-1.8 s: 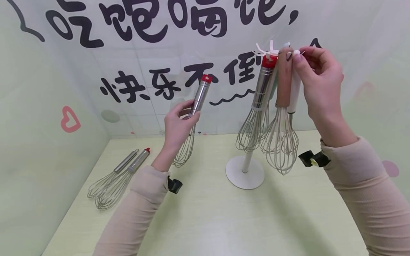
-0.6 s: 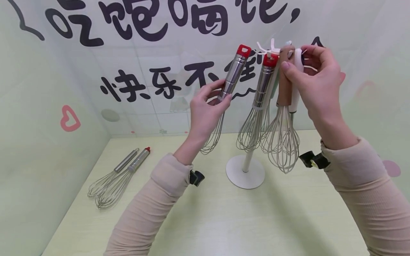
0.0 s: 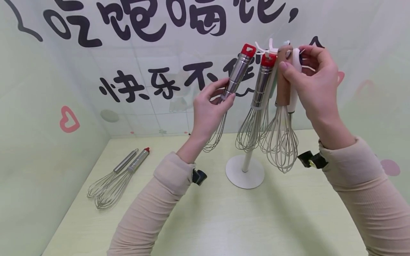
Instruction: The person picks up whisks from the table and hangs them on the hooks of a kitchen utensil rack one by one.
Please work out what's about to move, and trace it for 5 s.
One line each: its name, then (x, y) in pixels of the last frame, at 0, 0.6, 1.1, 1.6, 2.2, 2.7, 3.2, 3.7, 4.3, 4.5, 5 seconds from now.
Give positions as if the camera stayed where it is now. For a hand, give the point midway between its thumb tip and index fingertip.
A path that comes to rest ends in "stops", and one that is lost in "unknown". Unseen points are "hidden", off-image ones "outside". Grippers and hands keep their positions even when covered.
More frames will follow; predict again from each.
steel whisk with red cap: (227, 97) (232, 98) (232, 98) (239, 100) (243, 100) (244, 100) (244, 101) (245, 100) (244, 101) (245, 101) (248, 101)
left hand: (226, 87) (230, 89) (231, 90) (235, 92) (237, 93) (239, 94) (239, 95) (239, 96) (238, 97) (238, 98) (239, 102)

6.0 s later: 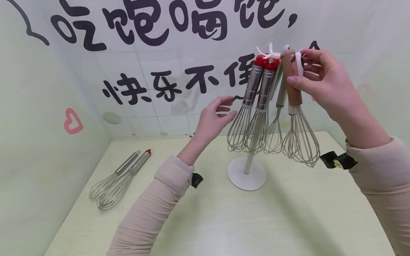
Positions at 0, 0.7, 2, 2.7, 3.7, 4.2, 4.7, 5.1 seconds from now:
left hand: (229, 105) (200, 106) (155, 131) (139, 149) (133, 159) stops
right hand: (289, 66) (286, 59) (291, 54) (293, 56) (292, 57) (291, 58) (291, 57) (292, 54)

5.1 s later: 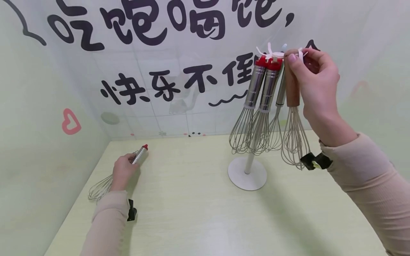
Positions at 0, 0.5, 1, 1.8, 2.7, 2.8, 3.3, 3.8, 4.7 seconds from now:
steel whisk with red cap: (129, 170) (132, 166) (135, 160) (139, 157) stops
white rotating utensil rack: (250, 159) (251, 159) (250, 158) (253, 161) (253, 162) (253, 162) (253, 162) (255, 163) (257, 164)
left hand: (131, 159) (133, 155) (136, 151) (139, 147) (138, 146) (138, 146) (139, 146) stops

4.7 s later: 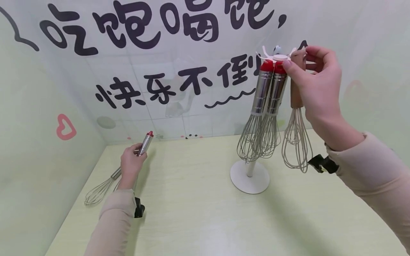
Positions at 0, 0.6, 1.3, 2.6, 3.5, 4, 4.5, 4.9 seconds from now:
steel whisk with red cap: (138, 159) (138, 159) (139, 157) (155, 140) (175, 127) (191, 116) (203, 109) (211, 106)
left hand: (138, 148) (138, 148) (139, 146) (154, 127) (174, 112) (190, 101) (202, 95) (210, 93)

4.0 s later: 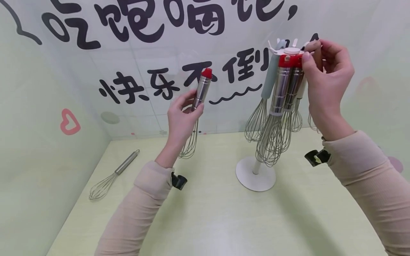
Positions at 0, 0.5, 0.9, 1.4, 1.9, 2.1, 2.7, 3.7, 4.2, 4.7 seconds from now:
steel whisk with red cap: (195, 112) (208, 105) (215, 103) (226, 100) (236, 97) (243, 95) (244, 95) (262, 101) (262, 102) (264, 104)
left hand: (194, 97) (207, 91) (215, 89) (227, 87) (239, 83) (244, 82) (249, 84) (256, 96) (257, 99) (253, 102)

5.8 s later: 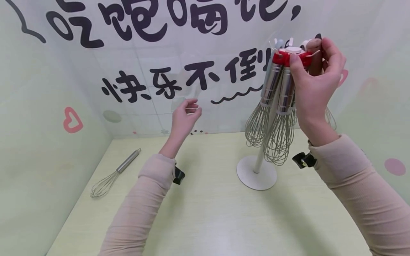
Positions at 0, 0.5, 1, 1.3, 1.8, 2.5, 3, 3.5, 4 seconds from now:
left hand: (194, 105) (174, 112) (156, 121) (147, 126) (137, 133) (125, 143) (126, 147) (124, 153) (123, 158)
right hand: (299, 47) (299, 47) (301, 48) (306, 48) (311, 47) (314, 49) (312, 51) stops

